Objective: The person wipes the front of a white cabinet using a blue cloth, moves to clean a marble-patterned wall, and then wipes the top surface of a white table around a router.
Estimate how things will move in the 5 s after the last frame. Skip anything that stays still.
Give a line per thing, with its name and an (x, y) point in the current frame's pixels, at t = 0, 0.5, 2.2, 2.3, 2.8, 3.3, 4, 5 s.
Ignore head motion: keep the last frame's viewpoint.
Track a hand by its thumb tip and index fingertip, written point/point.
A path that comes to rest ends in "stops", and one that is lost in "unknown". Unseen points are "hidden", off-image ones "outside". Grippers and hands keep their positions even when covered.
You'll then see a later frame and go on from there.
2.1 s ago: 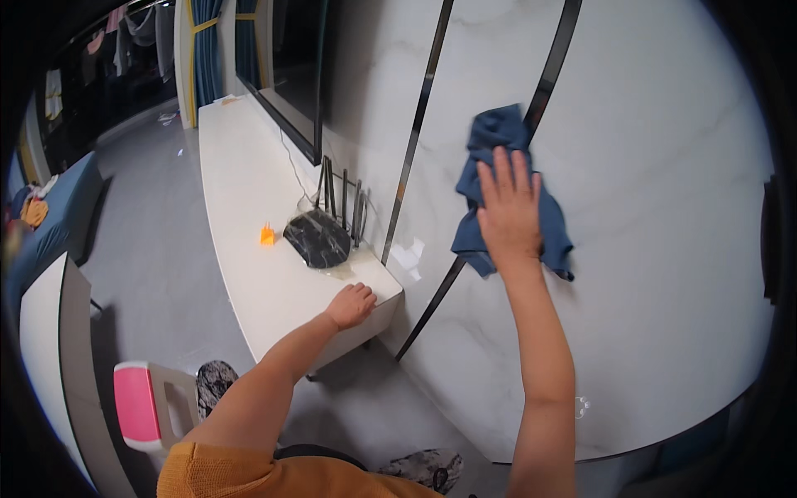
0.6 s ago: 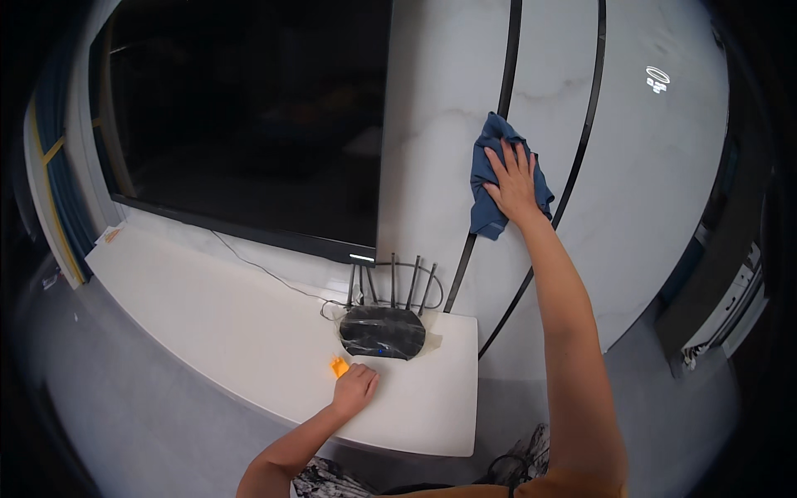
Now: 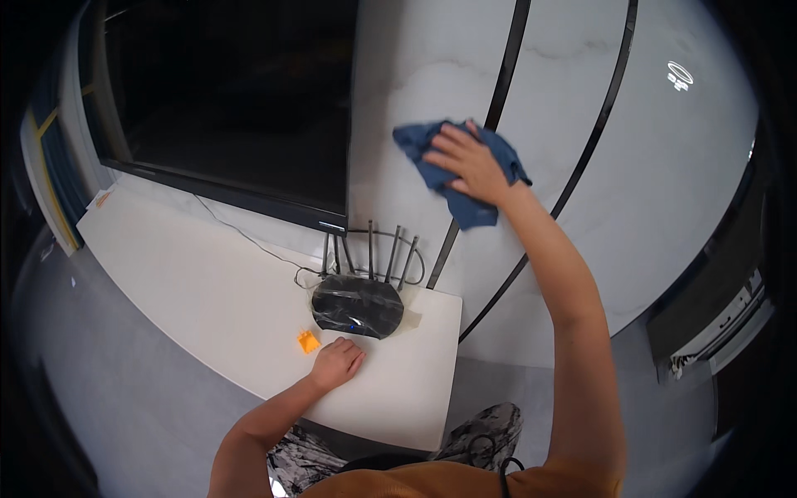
blue cloth: (463, 171) (437, 35) (436, 327) (437, 333) (431, 393) (432, 395) (368, 400) (409, 413)
small orange plastic toy: (308, 341) (308, 341) (308, 341) (308, 341) (308, 341) (308, 341) (285, 342) (259, 353)
left hand: (362, 358)/(357, 358) (359, 359)/(352, 360) (359, 366)/(354, 366) (361, 368)/(357, 367) (368, 362)/(365, 360) (359, 353)/(358, 349) (280, 339)/(279, 328) (256, 353)/(254, 340)
right hand: (452, 185)/(429, 157) (411, 28)/(398, 0) (424, 318)/(425, 298) (426, 322)/(430, 301) (421, 390)/(430, 365) (423, 392)/(429, 366) (334, 402)/(339, 374) (385, 427)/(385, 398)

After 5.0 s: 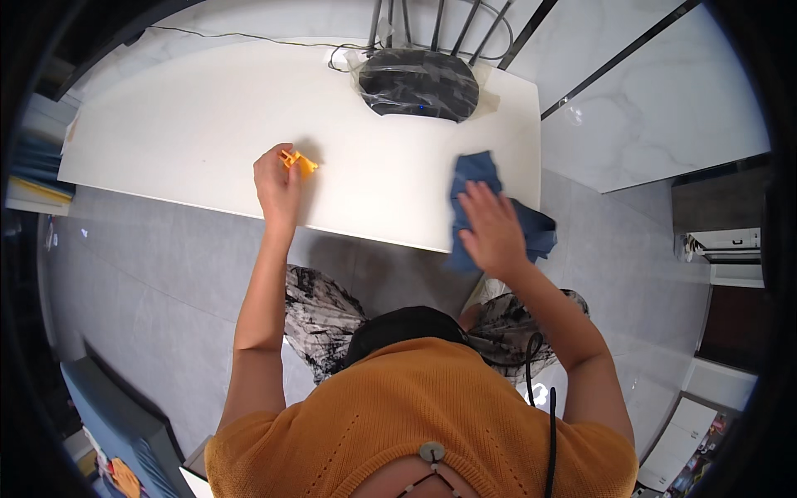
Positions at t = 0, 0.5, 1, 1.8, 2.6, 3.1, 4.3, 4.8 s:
blue cloth: (493, 214) (453, 217) (485, 215) (511, 159) (501, 131) (494, 196) (528, 258) (515, 251)
left hand: (294, 164)/(290, 147) (280, 157)/(271, 138) (281, 162)/(270, 138) (427, 169)/(437, 152) (471, 186)/(479, 175) (488, 237)/(501, 226) (466, 257)/(469, 253) (400, 220)/(400, 219)
right hand: (465, 233)/(465, 196) (430, 256)/(415, 216) (465, 252)/(457, 215) (515, 144)/(524, 125) (518, 114)/(505, 107) (485, 182)/(482, 168) (503, 240)/(507, 221) (500, 239)/(516, 217)

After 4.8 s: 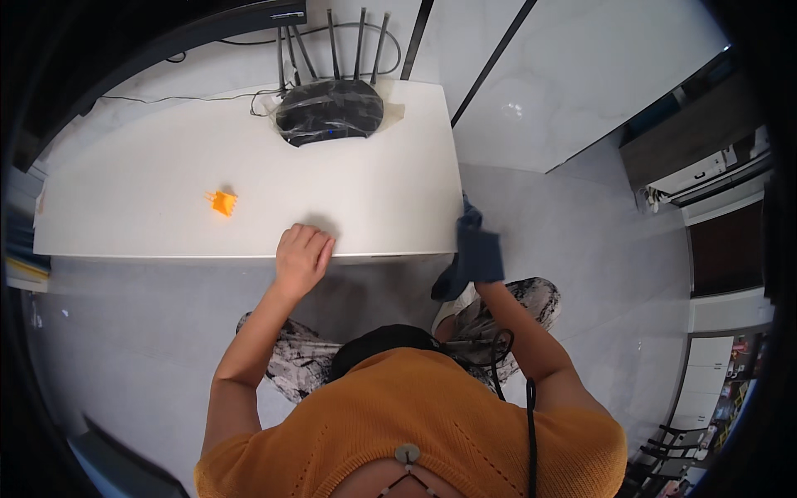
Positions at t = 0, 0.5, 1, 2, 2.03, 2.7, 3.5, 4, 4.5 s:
blue cloth: (471, 253) (348, 230) (447, 184) (429, 167) (429, 166) (430, 165) (423, 110) (323, 102) (343, 113)
black router with antennas: (330, 111) (330, 111) (330, 111) (328, 114) (327, 113) (326, 115) (274, 138) (225, 150) (223, 152)
left hand: (329, 240)/(327, 238) (280, 214)/(289, 221) (280, 198)/(290, 194) (307, 130)/(316, 131) (306, 131)/(315, 131) (301, 132)/(312, 135) (230, 176)/(245, 171) (194, 194)/(205, 186) (193, 190)/(203, 183)
right hand: (451, 244)/(464, 218) (331, 267)/(315, 236) (425, 186)/(426, 160) (405, 159)/(411, 137) (405, 159)/(411, 137) (409, 157)/(416, 137) (410, 115)/(399, 97) (309, 106)/(301, 96) (336, 114)/(325, 103)

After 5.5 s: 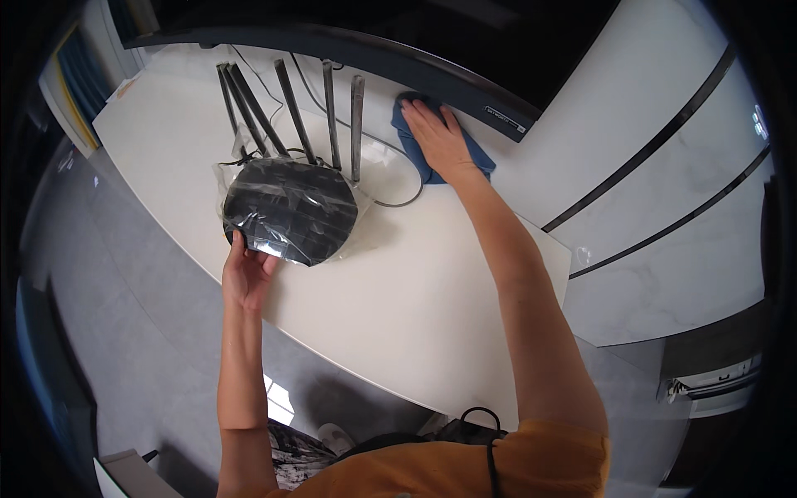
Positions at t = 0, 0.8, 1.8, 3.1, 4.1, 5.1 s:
blue cloth: (438, 142) (441, 126) (440, 216) (505, 315) (422, 212) (485, 293)
black router with antennas: (290, 210) (290, 212) (289, 204) (283, 196) (275, 206) (284, 212)
left hand: (235, 230)/(252, 222) (236, 231)/(256, 224) (236, 224)/(254, 218) (228, 212)/(244, 208) (211, 227)/(231, 220) (248, 219)/(268, 225)
right hand: (425, 134)/(411, 110) (426, 124)/(413, 94) (416, 211)/(420, 188) (491, 312)/(493, 287) (397, 207)/(394, 181) (484, 288)/(494, 261)

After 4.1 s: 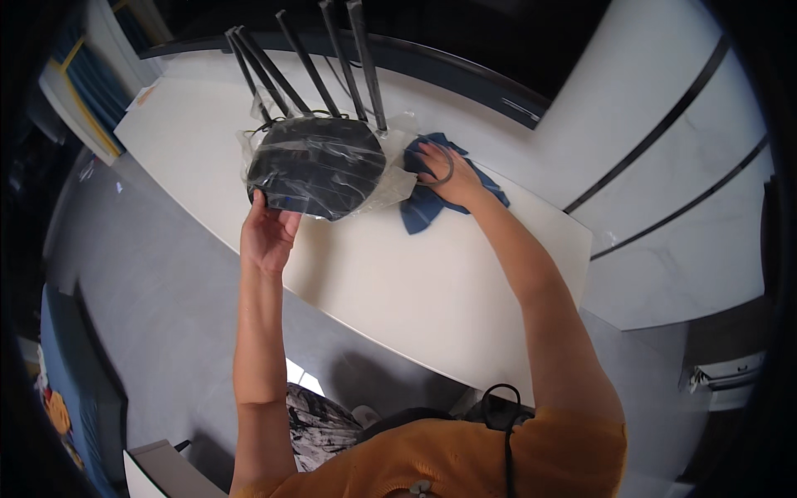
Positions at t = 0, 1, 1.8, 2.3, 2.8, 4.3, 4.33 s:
blue cloth: (445, 182) (505, 252) (499, 251) (502, 242) (427, 359) (439, 372) (439, 373)
black router with antennas: (316, 167) (324, 175) (331, 177) (336, 170) stops
small orange plastic toy: (218, 202) (218, 202) (218, 202) (218, 202) (218, 202) (470, 196) (468, 196)
left hand: (255, 191)/(274, 184) (288, 186)/(306, 191) (304, 187)/(317, 192) (317, 184)/(330, 203) (197, 194)/(196, 177) (428, 256)/(449, 222) (415, 267)/(436, 234)
right hand: (422, 177)/(419, 155) (504, 247)/(512, 222) (503, 244)/(507, 217) (502, 238)/(508, 211) (407, 374)/(418, 332) (444, 374)/(468, 346) (444, 373)/(468, 347)

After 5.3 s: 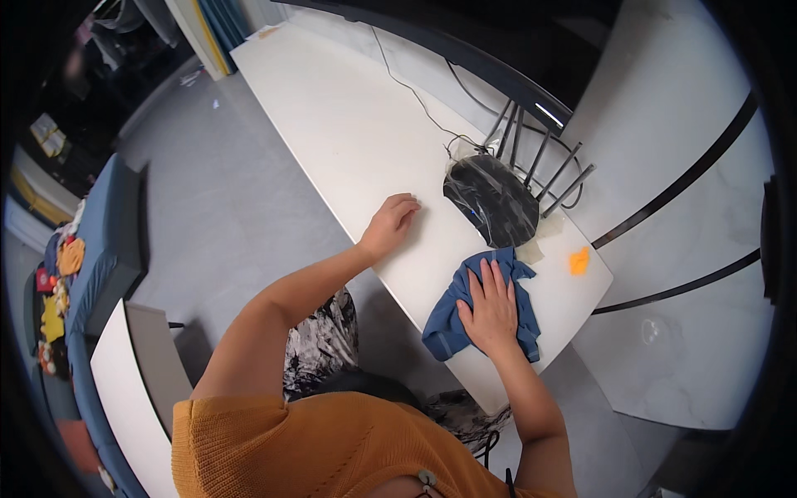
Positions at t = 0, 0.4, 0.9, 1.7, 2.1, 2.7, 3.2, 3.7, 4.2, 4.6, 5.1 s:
blue cloth: (481, 308) (478, 306) (470, 325) (424, 268) (369, 201) (345, 166) (478, 310) (499, 325) (443, 278) (497, 350) (470, 316)
left hand: (409, 215)/(416, 208) (411, 219)/(416, 214) (420, 232)/(427, 227) (339, 164)/(346, 160) (312, 128)/(317, 129) (325, 122)/(331, 123) (360, 217)/(373, 215) (407, 255)/(422, 251) (401, 236)/(414, 239) (398, 239)/(411, 239) (402, 250)/(415, 251)
right hand: (463, 303)/(474, 272) (459, 302)/(468, 274) (442, 360)/(443, 319) (388, 299)/(415, 250) (334, 224)/(360, 184) (321, 181)/(329, 151) (463, 315)/(468, 287) (475, 327)/(484, 310) (427, 271)/(437, 254) (487, 346)/(508, 341) (467, 304)/(486, 315)

